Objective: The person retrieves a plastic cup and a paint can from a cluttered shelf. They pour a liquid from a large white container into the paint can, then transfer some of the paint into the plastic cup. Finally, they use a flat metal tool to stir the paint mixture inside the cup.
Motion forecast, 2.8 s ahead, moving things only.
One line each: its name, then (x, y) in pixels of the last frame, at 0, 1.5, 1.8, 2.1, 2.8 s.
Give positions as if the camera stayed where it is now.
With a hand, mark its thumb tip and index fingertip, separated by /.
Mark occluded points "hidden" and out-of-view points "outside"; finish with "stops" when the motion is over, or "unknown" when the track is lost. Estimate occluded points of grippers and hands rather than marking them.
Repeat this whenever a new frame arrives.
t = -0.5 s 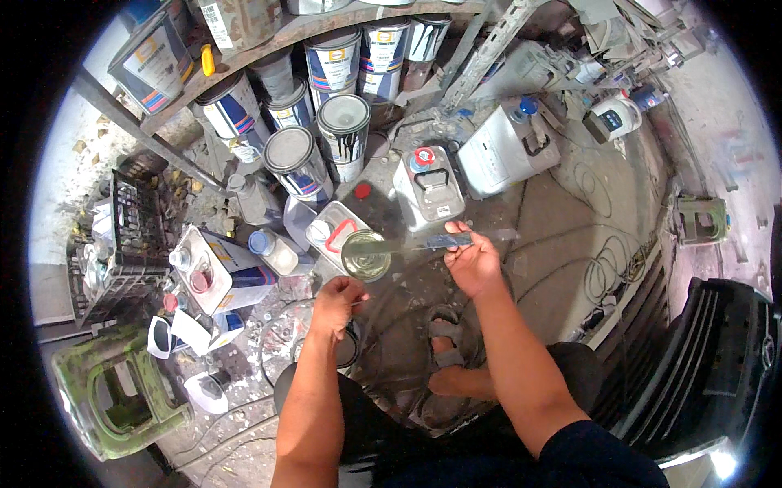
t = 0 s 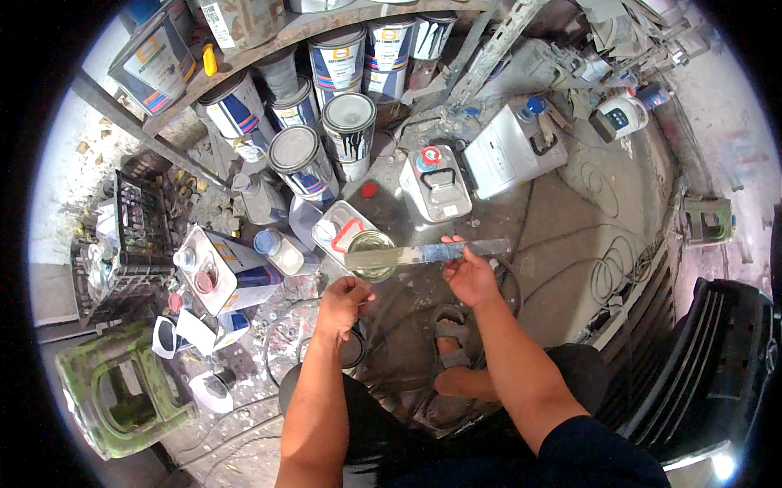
flat metal stirring stick: (428, 254) (492, 207) (451, 205) (434, 197) (430, 202)
left hand: (366, 283)/(366, 287) (367, 285)/(368, 291) (376, 314)/(370, 311) (371, 321)/(372, 318) (397, 373)/(396, 374)
right hand: (467, 247)/(458, 238) (525, 220)/(517, 219) (478, 211)/(474, 214) (457, 202)/(453, 206) (460, 234)/(460, 245)

